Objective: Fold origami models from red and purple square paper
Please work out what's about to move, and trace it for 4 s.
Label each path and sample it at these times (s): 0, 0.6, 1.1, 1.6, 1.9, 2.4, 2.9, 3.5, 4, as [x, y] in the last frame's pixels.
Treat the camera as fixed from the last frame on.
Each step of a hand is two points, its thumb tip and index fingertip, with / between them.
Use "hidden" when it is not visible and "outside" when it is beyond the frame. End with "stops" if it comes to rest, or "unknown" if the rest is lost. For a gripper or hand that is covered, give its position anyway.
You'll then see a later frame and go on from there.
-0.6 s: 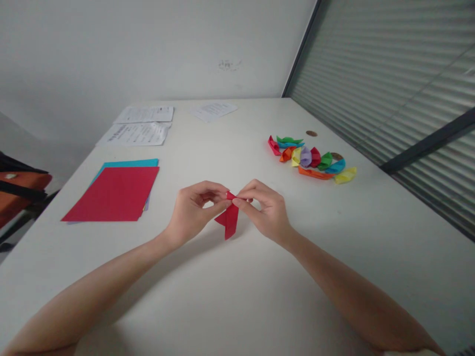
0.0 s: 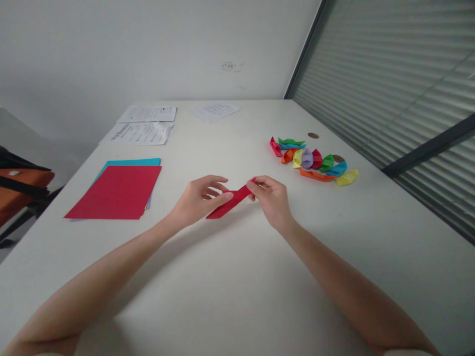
folded red origami paper: [232, 201] [231, 190] [232, 190] [233, 193] [231, 190] [229, 190] [230, 192] [228, 201] [233, 207]
left hand: [232, 197]/[228, 186] [226, 190]/[216, 191] [223, 188]/[211, 187] [221, 192]/[208, 195] [219, 183]/[214, 178] [215, 177]/[217, 179] [219, 180]/[222, 181] [228, 192]/[228, 182] [235, 211]/[245, 205]
right hand: [246, 183]/[249, 186] [244, 190]/[251, 190] [248, 190]/[256, 195] [250, 192]/[258, 197] [248, 194]/[257, 198] [244, 196]/[252, 200] [239, 198]/[240, 207] [237, 202]/[237, 192] [234, 206]/[237, 207]

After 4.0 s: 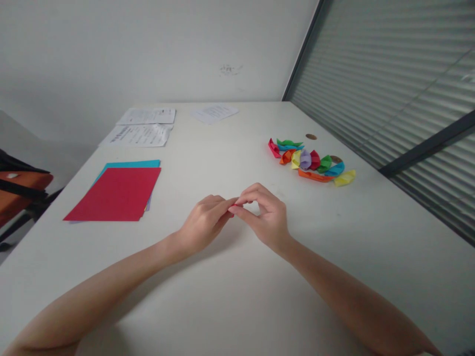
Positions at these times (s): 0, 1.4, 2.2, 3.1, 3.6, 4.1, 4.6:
folded red origami paper: [232, 208] [236, 221] [221, 219] [227, 210] [234, 201] stops
left hand: [234, 211]/[243, 205] [238, 202]/[242, 218] [233, 200]/[236, 199] [234, 204]/[232, 217] [235, 203]/[230, 210] [229, 201]/[227, 192] [222, 196]/[221, 197]
right hand: [233, 206]/[236, 207] [239, 205]/[238, 203] [235, 199]/[239, 204] [243, 191]/[244, 206] [247, 189]/[255, 204] [251, 187]/[249, 199] [244, 198]/[243, 196]

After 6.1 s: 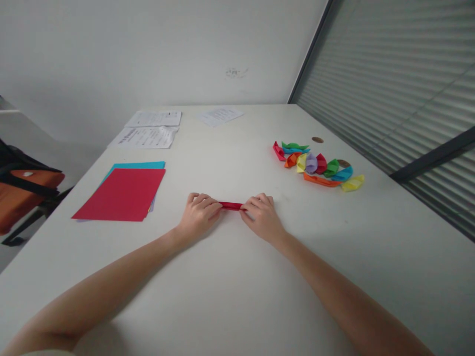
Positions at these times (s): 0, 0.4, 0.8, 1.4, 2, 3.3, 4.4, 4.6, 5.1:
folded red origami paper: [232, 206] [232, 208] [229, 200] [229, 206] [232, 216] [233, 219] [232, 216] [230, 220] [232, 222]
left hand: [222, 209]/[221, 209] [222, 210]/[221, 211] [222, 212]/[225, 206] [211, 205]/[219, 205] [218, 215]/[221, 217] [223, 221]/[223, 226] [226, 219]/[227, 222] [223, 220]/[224, 223] [218, 222]/[223, 227]
right hand: [241, 211]/[242, 212] [241, 211]/[242, 214] [240, 213]/[233, 209] [242, 208]/[238, 209] [242, 215]/[238, 220] [240, 219]/[239, 220] [236, 217]/[236, 217] [237, 220]/[237, 221] [239, 221]/[238, 227]

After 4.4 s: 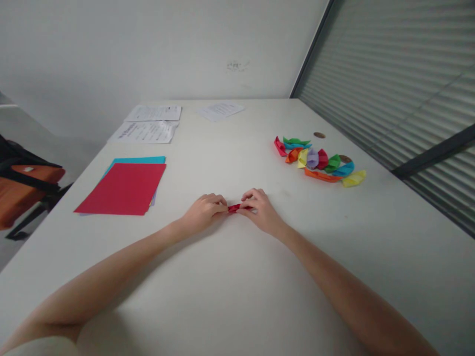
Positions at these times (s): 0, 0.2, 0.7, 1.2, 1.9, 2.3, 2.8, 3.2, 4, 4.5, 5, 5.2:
left hand: [227, 212]/[229, 215] [225, 213]/[225, 216] [220, 215]/[225, 219] [218, 214]/[222, 217] [220, 210]/[219, 219] [217, 210]/[217, 216] [218, 208]/[221, 213] [218, 208]/[217, 215] [227, 211]/[228, 204] [230, 214]/[232, 195] stops
right hand: [238, 210]/[238, 210] [239, 213]/[239, 214] [241, 214]/[240, 220] [239, 213]/[239, 216] [236, 213]/[236, 217] [238, 212]/[237, 214] [237, 210]/[236, 211] [236, 211]/[235, 212] [236, 213]/[235, 210] [235, 212]/[235, 211] [236, 213]/[235, 206] [234, 216]/[230, 202]

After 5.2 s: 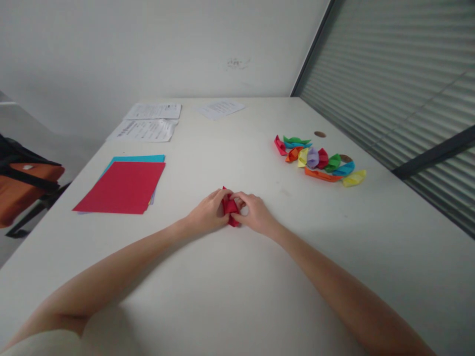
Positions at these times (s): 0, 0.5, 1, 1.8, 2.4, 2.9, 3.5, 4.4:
left hand: [227, 214]/[234, 198] [232, 216]/[235, 204] [233, 212]/[231, 194] [221, 205]/[223, 208] [220, 212]/[224, 212] [222, 208]/[223, 208] [221, 209]/[223, 208] [232, 208]/[227, 194]
right hand: [234, 215]/[230, 201] [235, 216]/[235, 201] [239, 205]/[238, 195] [242, 206]/[237, 208] [238, 211]/[236, 209] [239, 208]/[238, 207] [240, 209]/[238, 207] [238, 205]/[236, 198]

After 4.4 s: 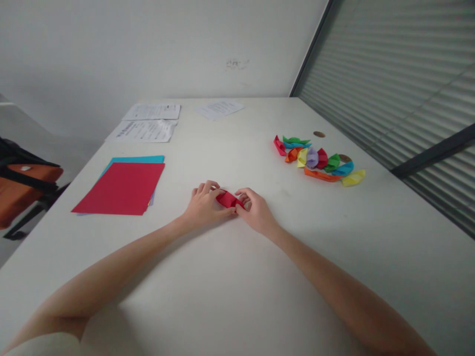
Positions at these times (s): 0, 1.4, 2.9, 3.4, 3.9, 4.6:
left hand: [232, 208]/[227, 195] [224, 211]/[227, 200] [221, 206]/[223, 208] stops

